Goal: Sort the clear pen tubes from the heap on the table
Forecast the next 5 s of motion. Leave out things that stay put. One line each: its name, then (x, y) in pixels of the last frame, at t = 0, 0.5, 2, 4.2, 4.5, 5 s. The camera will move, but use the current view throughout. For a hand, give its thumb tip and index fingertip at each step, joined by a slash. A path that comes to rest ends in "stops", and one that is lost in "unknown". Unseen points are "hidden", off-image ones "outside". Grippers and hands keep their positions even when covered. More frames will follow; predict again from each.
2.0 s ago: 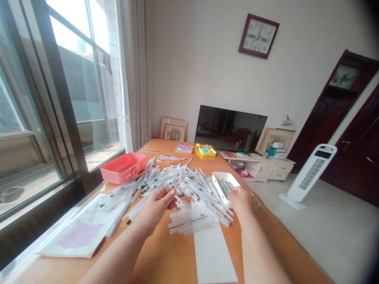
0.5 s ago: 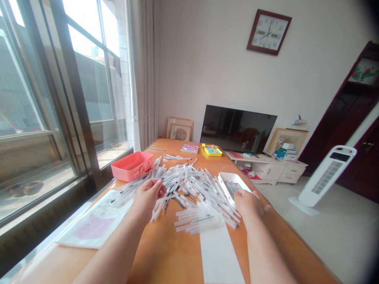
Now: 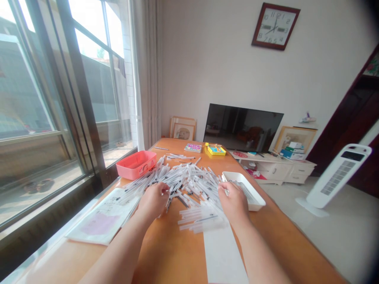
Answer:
clear plastic pen tube: hidden hidden (171, 190) (190, 200) (191, 197) (193, 198)
left hand: (168, 191)/(169, 191) (166, 195)/(167, 198) (179, 188)/(178, 187) (190, 206)/(191, 210) (189, 203)/(191, 206) (184, 196)/(186, 197)
right hand: (222, 188)/(219, 187) (212, 196)/(209, 197) (210, 189)/(207, 187) (212, 185)/(212, 187) (200, 197)/(194, 193) (202, 203)/(199, 203)

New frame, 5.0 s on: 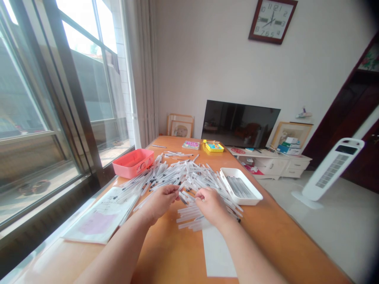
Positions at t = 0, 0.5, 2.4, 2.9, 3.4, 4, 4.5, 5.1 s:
left hand: (181, 193)/(184, 193) (178, 191)/(181, 191) (182, 198)/(187, 201) (186, 200)/(189, 203) (184, 203)/(189, 206) (183, 205)/(190, 207) (183, 205)/(189, 209) (188, 204)/(192, 207)
right hand: (200, 199)/(197, 199) (201, 196)/(197, 195) (199, 191)/(198, 189) (200, 192)/(200, 189) (198, 194)/(198, 190) (198, 195)/(197, 192) (196, 193)/(196, 193) (201, 186)/(203, 199)

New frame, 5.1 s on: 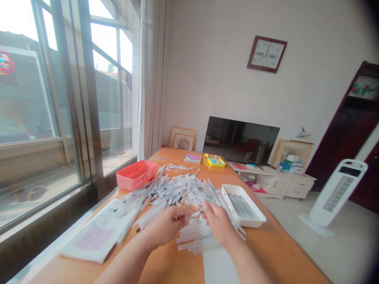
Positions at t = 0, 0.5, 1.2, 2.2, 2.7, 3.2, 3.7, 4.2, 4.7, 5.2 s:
clear plastic pen tube: (196, 214) (196, 214) (196, 214) (197, 215) (198, 214) (199, 212) (199, 211) (199, 209) (220, 199) (221, 199)
left hand: (191, 222)/(194, 226) (190, 221)/(195, 225) (191, 221)/(194, 225) (191, 220)/(196, 224) (194, 219)/(197, 223) (194, 218)/(191, 228) (193, 215)/(191, 222) (193, 216)/(190, 224) (176, 203)/(179, 198) (175, 202)/(179, 197)
right hand: (204, 203)/(206, 218) (202, 206)/(206, 219) (201, 206)/(207, 220) (203, 207)/(207, 219) (204, 207)/(207, 221) (205, 203)/(208, 219) (205, 202)/(207, 217) (206, 201)/(207, 215) (218, 199)/(218, 202) (216, 204)/(217, 205)

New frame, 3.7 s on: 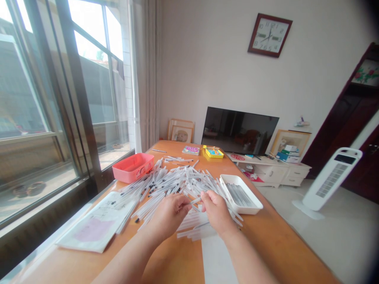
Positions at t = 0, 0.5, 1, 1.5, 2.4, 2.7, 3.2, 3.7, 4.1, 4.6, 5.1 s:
clear plastic pen tube: (197, 200) (197, 199) (218, 188) (219, 189) (221, 189) (222, 189) (216, 193) (207, 198) (193, 197) (187, 197) (187, 196)
left hand: (190, 205)/(189, 212) (191, 205)/(188, 213) (174, 193)/(176, 189) (173, 193)/(177, 188) (181, 191)/(184, 191) (186, 192)/(185, 192) (182, 188)/(181, 193) (182, 190)/(182, 194) (180, 187)/(182, 189) stops
right hand: (203, 191)/(205, 206) (204, 191)/(205, 204) (215, 188)/(215, 191) (214, 194)/(215, 194) unknown

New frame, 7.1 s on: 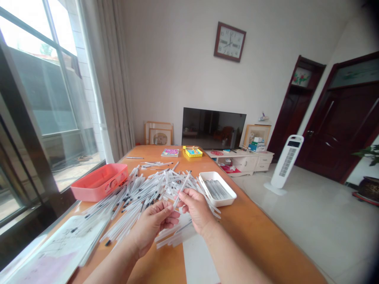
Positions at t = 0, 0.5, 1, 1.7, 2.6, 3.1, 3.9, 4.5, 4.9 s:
clear plastic pen tube: (181, 190) (217, 182) (213, 187) hidden hidden hidden hidden hidden hidden
left hand: (172, 206)/(174, 211) (162, 199)/(161, 205) (154, 197)/(153, 202) (142, 196)/(141, 199) (155, 217)/(158, 219) (158, 220)/(162, 222) (175, 242)/(175, 241) (174, 244)/(176, 244) (153, 214)/(154, 213)
right hand: (181, 191)/(178, 195) (222, 182)/(223, 178) (219, 190)/(217, 189) (211, 184)/(210, 184) (184, 205)/(182, 208) (182, 213)/(178, 214) (191, 201)/(189, 203) (189, 199)/(188, 203) (188, 200)/(186, 204)

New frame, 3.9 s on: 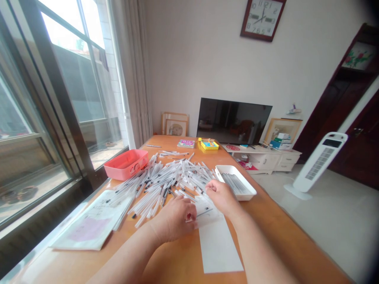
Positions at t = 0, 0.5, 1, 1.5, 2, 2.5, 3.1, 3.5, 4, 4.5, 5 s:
clear plastic pen tube: hidden hidden (170, 191) (156, 198) (152, 199) (149, 191) (158, 203) (159, 204) (159, 201) (168, 206) (170, 206)
thin black pen refill: hidden hidden hidden hidden hidden hidden (177, 183) (173, 188) (189, 178) (196, 181) (196, 183)
left hand: (193, 225)/(193, 224) (192, 226)/(194, 227) (173, 196)/(174, 196) (164, 179)/(162, 182) (157, 180)/(155, 176) (152, 177)/(151, 177) (169, 184)/(166, 187) (167, 180)/(168, 184) (162, 179)/(162, 183) (178, 194)/(181, 189) (179, 197)/(181, 194)
right hand: (209, 190)/(207, 192) (206, 188)/(205, 192) (205, 189)/(203, 192) (199, 195)/(197, 196) (193, 196)/(193, 195) (191, 198)/(192, 194) (186, 188)/(185, 189) (176, 192)/(175, 191) (190, 180)/(190, 177) (210, 172)/(207, 171) (208, 173)/(204, 172)

